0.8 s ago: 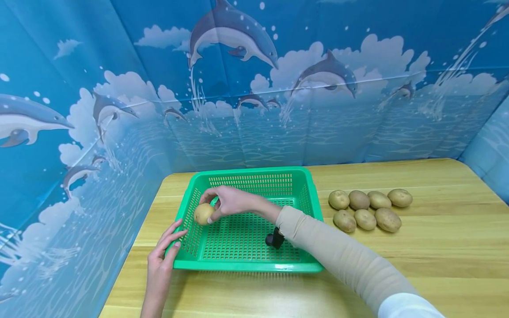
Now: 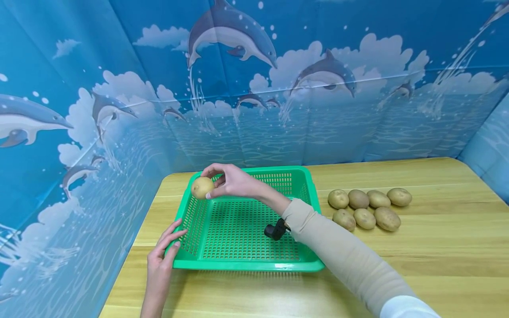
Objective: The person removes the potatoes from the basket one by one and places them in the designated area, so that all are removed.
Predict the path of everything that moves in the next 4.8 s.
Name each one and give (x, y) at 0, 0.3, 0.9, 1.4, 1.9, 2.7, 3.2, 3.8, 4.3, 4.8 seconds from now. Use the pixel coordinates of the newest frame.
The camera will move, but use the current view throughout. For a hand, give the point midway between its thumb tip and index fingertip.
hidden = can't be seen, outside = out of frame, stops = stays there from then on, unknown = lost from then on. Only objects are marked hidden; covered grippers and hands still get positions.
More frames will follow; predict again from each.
light brown potato: (203, 188) (204, 180) (213, 172) (231, 167) (253, 169) (285, 176) (301, 186) (323, 195) (345, 200) (369, 209)
right hand: (212, 187) (213, 180) (222, 172) (241, 168) (262, 170) (296, 177) (312, 186) (335, 195) (358, 199) (380, 208)

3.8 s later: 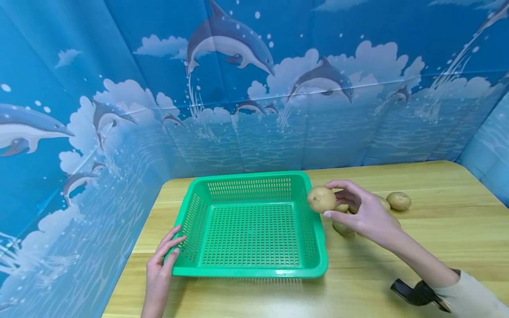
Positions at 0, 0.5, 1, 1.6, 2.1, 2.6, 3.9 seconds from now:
light brown potato: (321, 200) (344, 204) (367, 213) (392, 221) (411, 223) (421, 224) (411, 221)
right hand: (333, 200) (356, 204) (379, 212) (407, 220) (424, 221) (432, 222) (423, 219)

